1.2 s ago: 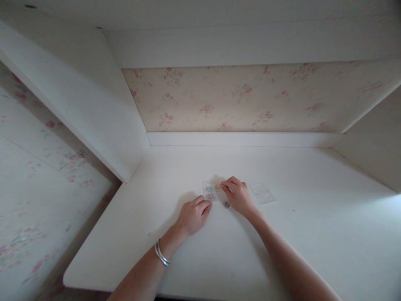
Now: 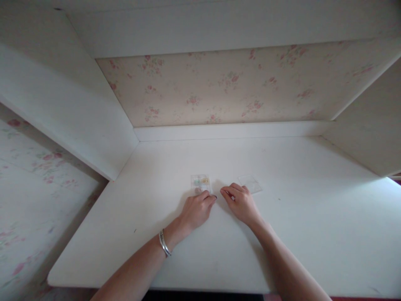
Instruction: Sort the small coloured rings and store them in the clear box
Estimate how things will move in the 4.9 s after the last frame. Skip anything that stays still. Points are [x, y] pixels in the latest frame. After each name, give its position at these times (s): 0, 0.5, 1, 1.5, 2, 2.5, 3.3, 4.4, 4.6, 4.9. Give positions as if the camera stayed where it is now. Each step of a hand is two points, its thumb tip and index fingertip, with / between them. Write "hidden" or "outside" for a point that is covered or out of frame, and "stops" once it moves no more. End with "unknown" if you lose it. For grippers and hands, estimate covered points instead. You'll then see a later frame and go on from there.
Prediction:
left hand: [213, 202]/[216, 202] [212, 200]/[215, 199] [213, 200]/[216, 199] [206, 192]/[208, 189] [202, 194]/[204, 194] [210, 203]/[211, 205] [212, 202]/[215, 202] [204, 196]/[207, 195] [207, 202]/[210, 202] [208, 205]/[210, 207]
right hand: [223, 191]/[220, 193] [221, 193]/[219, 196] [217, 202]/[215, 198] [218, 198]/[216, 200] [220, 191]/[217, 191] [218, 185]/[215, 186] [221, 188]/[218, 190] [217, 195]/[214, 197] [217, 190]/[213, 190] [212, 189]/[208, 188]

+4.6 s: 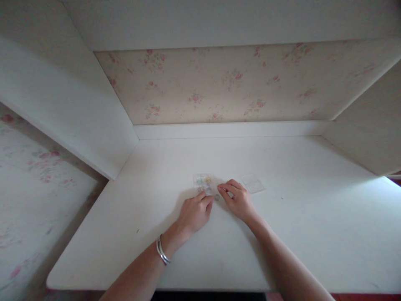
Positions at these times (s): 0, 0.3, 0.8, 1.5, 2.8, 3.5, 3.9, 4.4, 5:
clear plastic lid: [253, 183] [253, 183] [253, 183] [253, 183] [253, 183] [253, 183] [253, 183] [252, 181] [238, 183]
small coloured rings: [217, 197] [217, 197] [217, 197] hidden [217, 199] [218, 192] [211, 186] hidden hidden
left hand: [212, 202]/[214, 202] [213, 205]/[214, 206] [220, 204]/[220, 202] [218, 202]/[218, 203] [211, 188]/[211, 188] [197, 185]/[198, 181] [198, 187]/[199, 181] [198, 187]/[199, 181] [205, 191]/[203, 183]
right hand: [221, 189]/[217, 189] [216, 188]/[212, 188] [225, 187]/[221, 187] [225, 189]/[221, 190] [222, 202]/[219, 203] [222, 193]/[218, 195] [216, 186]/[212, 187] [242, 184]/[246, 175] [247, 175]/[238, 169]

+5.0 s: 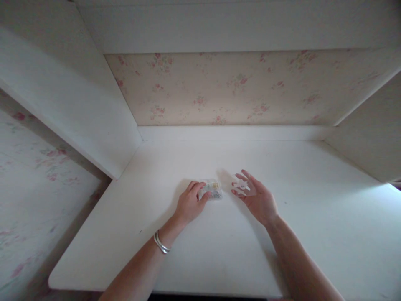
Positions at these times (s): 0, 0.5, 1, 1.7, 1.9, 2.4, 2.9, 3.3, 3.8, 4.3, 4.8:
clear plastic lid: [242, 186] [221, 197] [214, 195] [209, 192] [208, 192] [209, 191] [210, 191] [211, 194] stops
left hand: [209, 193]/[207, 185] [222, 212]/[216, 184] [213, 206]/[211, 181] [208, 201]/[207, 181] [207, 201]/[206, 181] [207, 200]/[205, 181] [209, 202]/[208, 183] [210, 203]/[210, 186] [211, 203]/[211, 188] stops
right hand: [252, 178]/[242, 171] [233, 185]/[222, 179] [227, 187]/[221, 185] [221, 191]/[216, 186] [220, 190]/[215, 187] [219, 190]/[216, 188] [220, 191]/[219, 181] [221, 190]/[221, 183] [224, 188]/[222, 185] stops

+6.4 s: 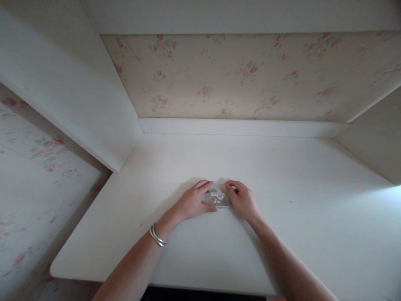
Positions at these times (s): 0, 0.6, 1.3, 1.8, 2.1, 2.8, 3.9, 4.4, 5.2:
clear plastic compartment box: [217, 196] [217, 196] [218, 198] [218, 198] [218, 201] [242, 182] [288, 176] [291, 183] [291, 183]
clear plastic lid: [217, 195] [217, 196] [217, 197] [217, 197] [218, 199] [242, 180] [288, 173] [291, 180] [291, 180]
left hand: [216, 212]/[216, 183] [217, 212]/[216, 184] [217, 214]/[215, 183] [215, 210]/[214, 183] [216, 212]/[214, 183] [214, 209]/[212, 182] [209, 196]/[212, 191] [207, 195]/[212, 188] [207, 199]/[220, 191]
right hand: [228, 184]/[225, 186] [228, 184]/[224, 186] [229, 186]/[227, 179] [228, 206]/[226, 187] [227, 205]/[226, 188] [241, 185]/[245, 172] [283, 176]/[291, 168] [217, 199]/[212, 194] [212, 201]/[202, 198]

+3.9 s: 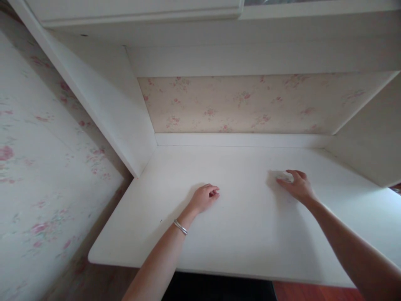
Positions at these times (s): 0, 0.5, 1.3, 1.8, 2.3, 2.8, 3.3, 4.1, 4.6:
right hand: [280, 179]/[286, 172] [226, 197]/[221, 194] [221, 199]/[213, 197] stops

